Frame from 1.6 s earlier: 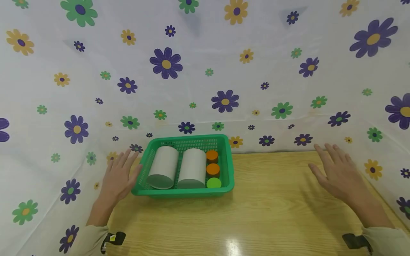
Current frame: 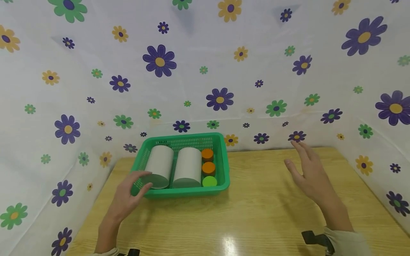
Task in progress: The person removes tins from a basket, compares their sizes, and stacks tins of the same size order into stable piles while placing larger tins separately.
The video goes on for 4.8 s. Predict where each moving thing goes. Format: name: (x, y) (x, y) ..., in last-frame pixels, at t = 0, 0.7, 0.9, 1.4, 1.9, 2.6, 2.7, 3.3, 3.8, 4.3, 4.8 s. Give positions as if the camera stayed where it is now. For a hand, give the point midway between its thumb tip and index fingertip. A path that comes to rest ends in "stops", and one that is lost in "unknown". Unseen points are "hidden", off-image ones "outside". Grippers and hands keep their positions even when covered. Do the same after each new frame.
left hand: (154, 177) (161, 187) (161, 189) stops
right hand: (288, 150) (272, 155) (268, 155) (257, 158) (246, 159) (231, 161) (228, 160) (216, 162) (209, 167) (206, 173) (205, 177)

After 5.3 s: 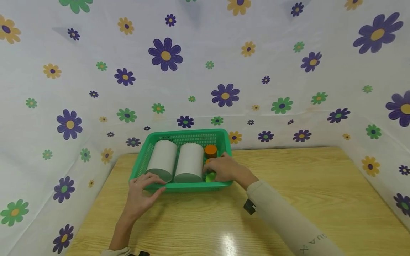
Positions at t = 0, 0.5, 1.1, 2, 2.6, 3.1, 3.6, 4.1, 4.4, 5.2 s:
small green tin: (211, 178) (211, 177) (212, 177) (211, 176) (214, 171) (217, 168) (223, 167) (234, 167) (242, 164) (254, 161)
right hand: (209, 177) (209, 178) (210, 179) (210, 177) (212, 173) (214, 170) (219, 167) (229, 165) (237, 162) (249, 160)

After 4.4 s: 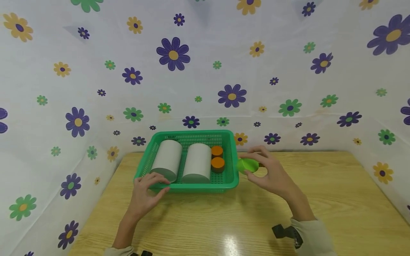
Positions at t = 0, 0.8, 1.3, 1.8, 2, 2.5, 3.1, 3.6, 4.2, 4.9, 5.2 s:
small green tin: (248, 166) (261, 164) (268, 162) (271, 164) (272, 166) (273, 169) stops
right hand: (243, 164) (255, 162) (263, 160) (266, 162) (268, 164) (269, 167) (270, 168) (269, 161) (260, 160) (231, 160) (225, 162)

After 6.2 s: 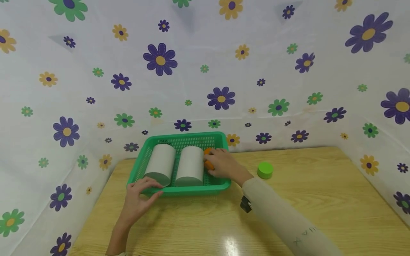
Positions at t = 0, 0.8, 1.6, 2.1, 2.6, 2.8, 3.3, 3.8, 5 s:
small orange tin: (209, 165) (208, 167) (207, 164) (210, 159) (215, 155) (219, 154) (228, 156) (239, 158) (263, 157)
right hand: (207, 165) (207, 165) (206, 164) (207, 160) (211, 156) (215, 155) (224, 157) (237, 159) (260, 156)

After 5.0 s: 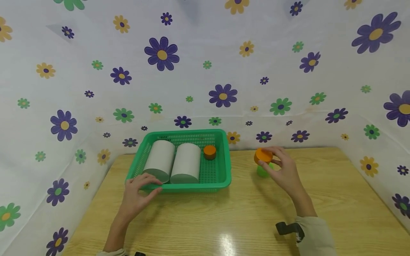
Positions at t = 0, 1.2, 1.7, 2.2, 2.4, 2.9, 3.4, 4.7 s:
right hand: (261, 156) (267, 158) (266, 160) (265, 162) (265, 161) (266, 161) (265, 157) (243, 161)

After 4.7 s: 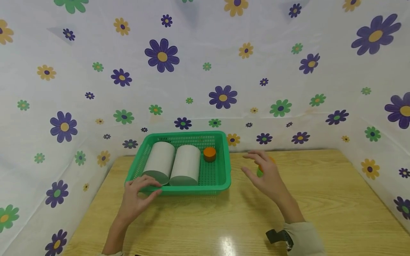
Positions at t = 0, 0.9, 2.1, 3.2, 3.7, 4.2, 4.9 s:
right hand: (243, 162) (222, 156) (210, 154) (206, 154) (206, 155) (207, 154) (208, 152)

